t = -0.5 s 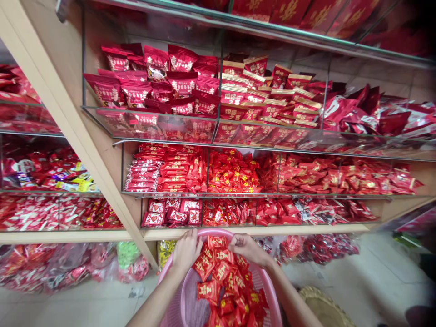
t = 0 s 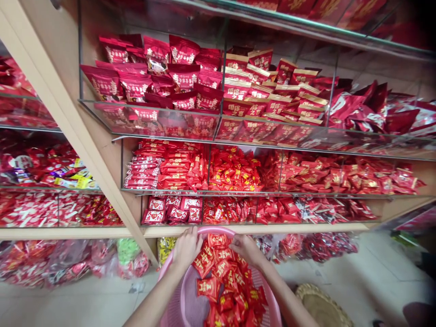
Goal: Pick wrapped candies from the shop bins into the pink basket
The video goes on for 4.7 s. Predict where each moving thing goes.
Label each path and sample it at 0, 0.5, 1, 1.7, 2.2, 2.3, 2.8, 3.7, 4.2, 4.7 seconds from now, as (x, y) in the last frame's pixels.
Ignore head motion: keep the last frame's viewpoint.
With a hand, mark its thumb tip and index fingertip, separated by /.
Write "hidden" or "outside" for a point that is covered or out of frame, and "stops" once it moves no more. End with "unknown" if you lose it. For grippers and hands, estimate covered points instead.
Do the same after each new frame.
right hand: (230, 245)/(234, 249) (224, 222)/(226, 225) (224, 218)/(223, 224) (227, 241)/(231, 247) (226, 251)/(228, 256) (223, 232)/(223, 236) (212, 210)/(212, 212) (227, 237)/(228, 241) (235, 271)/(230, 266) (241, 273)/(231, 261)

